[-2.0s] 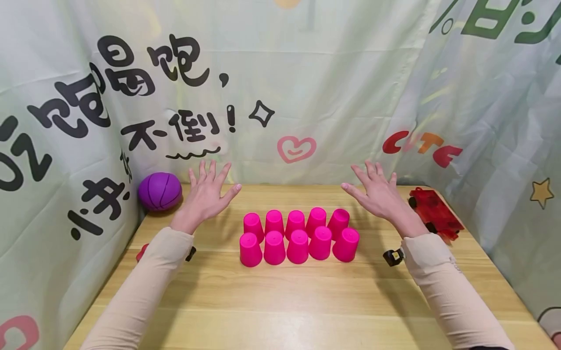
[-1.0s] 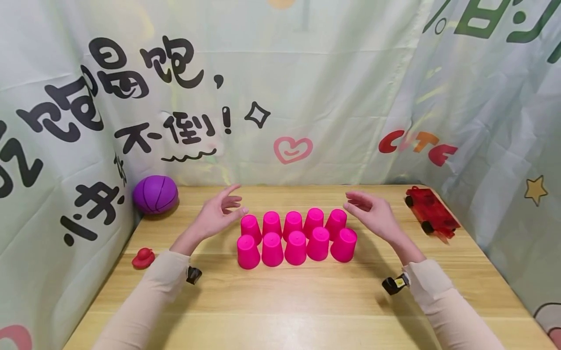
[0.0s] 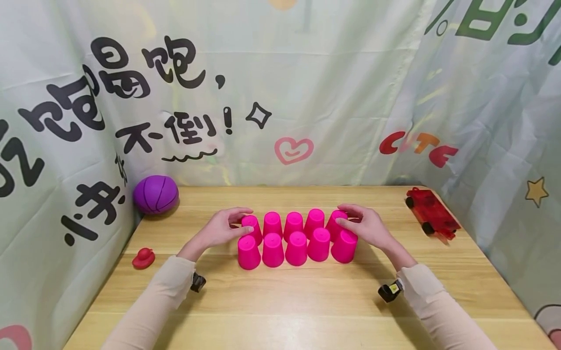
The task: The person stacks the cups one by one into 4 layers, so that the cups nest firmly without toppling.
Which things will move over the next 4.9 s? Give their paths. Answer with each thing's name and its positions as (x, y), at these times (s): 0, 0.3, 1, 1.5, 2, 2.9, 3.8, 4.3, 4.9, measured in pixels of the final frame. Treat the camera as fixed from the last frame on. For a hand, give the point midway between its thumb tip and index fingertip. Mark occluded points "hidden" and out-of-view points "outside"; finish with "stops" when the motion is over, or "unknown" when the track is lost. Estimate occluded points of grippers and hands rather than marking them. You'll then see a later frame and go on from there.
pink plastic cup: (252, 227) (251, 227) (252, 221) (257, 202) (262, 188) (274, 186) (280, 192) stops
left hand: (257, 222) (256, 223) (257, 212) (263, 193) (269, 178) (282, 178) (286, 185) (286, 182) (273, 170)

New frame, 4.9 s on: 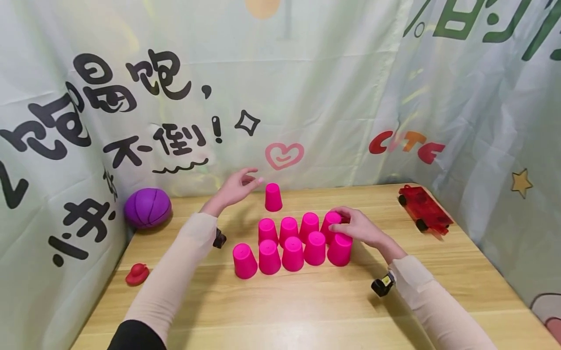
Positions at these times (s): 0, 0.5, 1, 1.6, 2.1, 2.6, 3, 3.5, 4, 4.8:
pink plastic cup: (330, 225) (329, 216) (323, 199) (310, 190) (302, 186) (295, 189) (292, 193) (292, 195) stops
left hand: (264, 175) (257, 198) (248, 220) (242, 240) (245, 248) (248, 253) (249, 256) (249, 256) (249, 256) (245, 248)
right hand: (334, 221) (334, 209) (327, 193) (313, 183) (306, 179) (299, 182) (295, 186) (294, 190) (294, 190) (314, 182)

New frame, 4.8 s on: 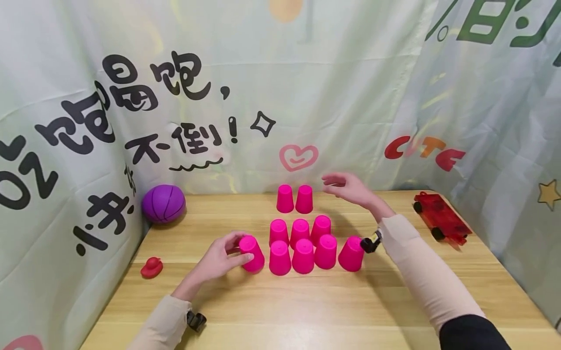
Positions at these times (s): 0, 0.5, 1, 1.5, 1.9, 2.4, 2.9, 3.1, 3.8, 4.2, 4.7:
pink plastic cup: (252, 254) (256, 229) (259, 213) (262, 204) (264, 200) stops
left hand: (257, 248) (262, 221) (265, 205) (268, 197) (269, 194) (271, 195) (271, 194) (272, 194) (272, 194) (272, 193) (261, 192)
right hand: (327, 184) (347, 199) (355, 223) (358, 241) (358, 247) (358, 252) (358, 254) (358, 254) (358, 254) (358, 254) (358, 243)

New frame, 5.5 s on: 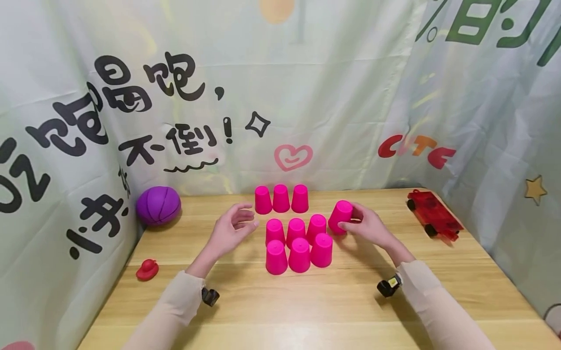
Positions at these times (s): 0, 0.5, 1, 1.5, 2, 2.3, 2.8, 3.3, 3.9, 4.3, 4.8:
pink plastic cup: (340, 218) (335, 206) (329, 201) (324, 200) (320, 200) stops
pink plastic cup: (276, 258) (276, 258) (276, 258) (276, 258) (276, 258) (277, 257) (276, 258) (277, 258) (271, 255) (263, 241) (258, 224)
left hand: (260, 216) (268, 237) (274, 247) (279, 252) (280, 253) (280, 253) (281, 254) (282, 254) (277, 251) (270, 237) (264, 220)
right hand: (345, 216) (339, 204) (333, 199) (329, 199) (324, 199) (323, 199) (322, 198) (322, 198) (326, 196) (334, 199) (336, 208)

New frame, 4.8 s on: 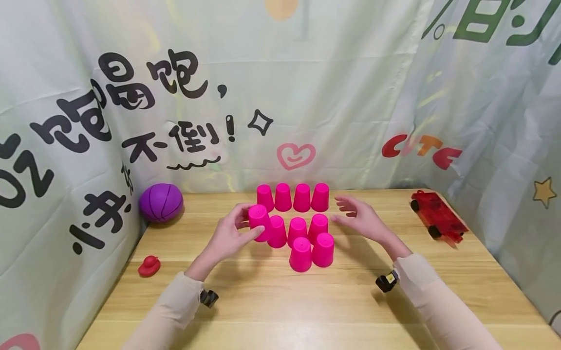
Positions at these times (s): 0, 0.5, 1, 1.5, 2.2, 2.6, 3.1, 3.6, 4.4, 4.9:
pink plastic cup: (259, 223) (261, 197) (266, 183) (271, 179) stops
pink plastic cup: (323, 250) (323, 250) (323, 250) (323, 251) (324, 251) (323, 250) (323, 251) (327, 251) (348, 214) (337, 195)
left hand: (266, 219) (267, 194) (271, 179) (275, 174) (276, 172) (276, 171) (276, 171) (273, 172) (265, 196) (276, 213)
right hand: (339, 208) (345, 227) (340, 245) (333, 252) (329, 251) (328, 251) (329, 251) (332, 251) (354, 214) (341, 195)

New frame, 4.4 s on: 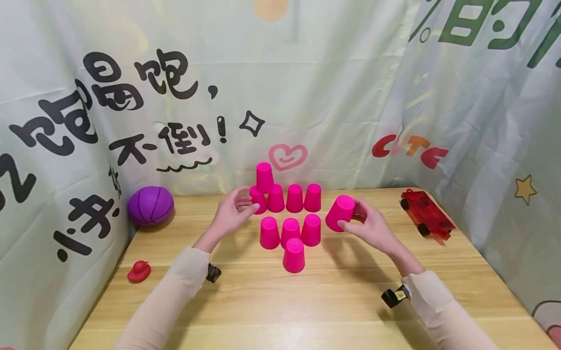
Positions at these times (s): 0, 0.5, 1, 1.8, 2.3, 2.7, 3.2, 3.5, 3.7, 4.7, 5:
pink plastic cup: (340, 214) (329, 195) (317, 186) (310, 179) stops
pink plastic cup: (269, 232) (269, 232) (269, 232) (270, 233) (270, 233) (270, 233) (269, 233) (270, 233) (268, 232) (277, 193) (283, 182)
left hand: (258, 197) (268, 214) (273, 223) (276, 227) (277, 229) (277, 229) (277, 229) (277, 229) (275, 227) (287, 185) (291, 175)
right hand: (346, 213) (333, 195) (323, 186) (317, 178) (315, 177) (313, 177) (313, 177) (313, 177) (313, 175) (324, 207) (323, 218)

